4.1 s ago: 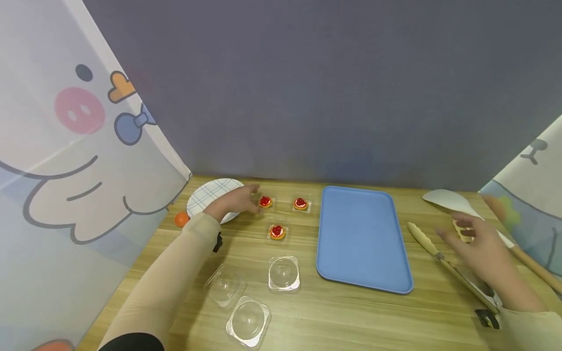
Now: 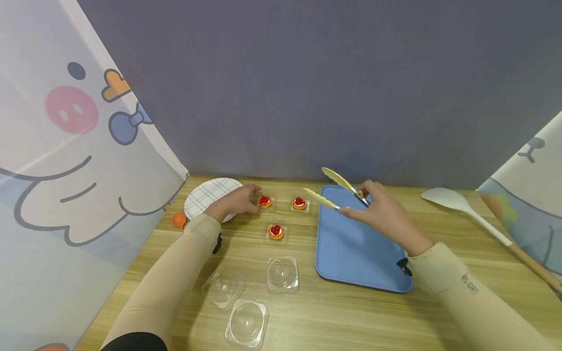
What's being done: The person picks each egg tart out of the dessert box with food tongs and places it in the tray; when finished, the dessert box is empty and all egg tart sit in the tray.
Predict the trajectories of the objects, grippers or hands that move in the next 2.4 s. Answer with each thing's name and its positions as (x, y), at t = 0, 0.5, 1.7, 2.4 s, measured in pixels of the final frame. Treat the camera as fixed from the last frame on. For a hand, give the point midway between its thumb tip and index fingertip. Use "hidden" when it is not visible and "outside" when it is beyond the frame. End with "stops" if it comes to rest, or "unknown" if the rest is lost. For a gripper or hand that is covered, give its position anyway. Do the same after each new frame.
food tongs with cream tips: (357, 208) (330, 198) (302, 197) hidden
right hand: (352, 207) (323, 198) (293, 200) unknown

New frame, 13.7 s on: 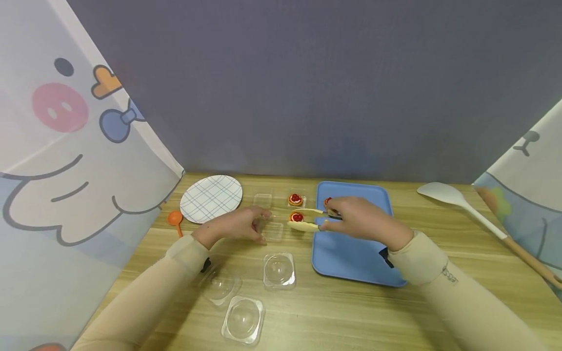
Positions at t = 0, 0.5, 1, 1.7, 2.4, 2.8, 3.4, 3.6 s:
food tongs with cream tips: (331, 221) (360, 218) (383, 216) (382, 214) (381, 214) (382, 215) (386, 210) hidden
egg tart with red topping: (297, 218) (325, 211) (349, 206) stops
right hand: (331, 230) (357, 226) (381, 222) (381, 220) (381, 219) (382, 219) (383, 212) unknown

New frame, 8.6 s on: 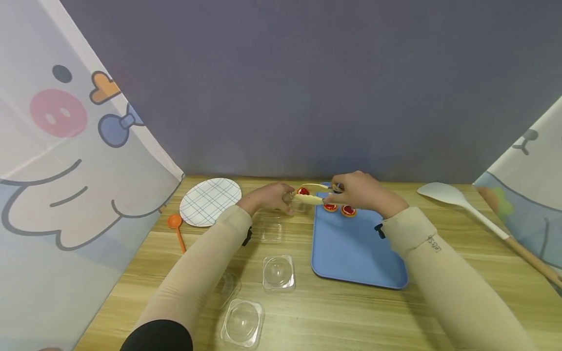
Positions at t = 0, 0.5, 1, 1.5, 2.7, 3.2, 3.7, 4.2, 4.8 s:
food tongs with cream tips: (335, 195) (361, 203) (368, 221) (369, 225) (369, 226) (375, 224) (413, 215) (453, 229) (463, 243)
egg tart with red topping: (303, 193) (324, 199) (333, 217) (334, 221) stops
right hand: (331, 201) (356, 209) (365, 226) (365, 230) (365, 230) (371, 228) (412, 218) (455, 233) (467, 244)

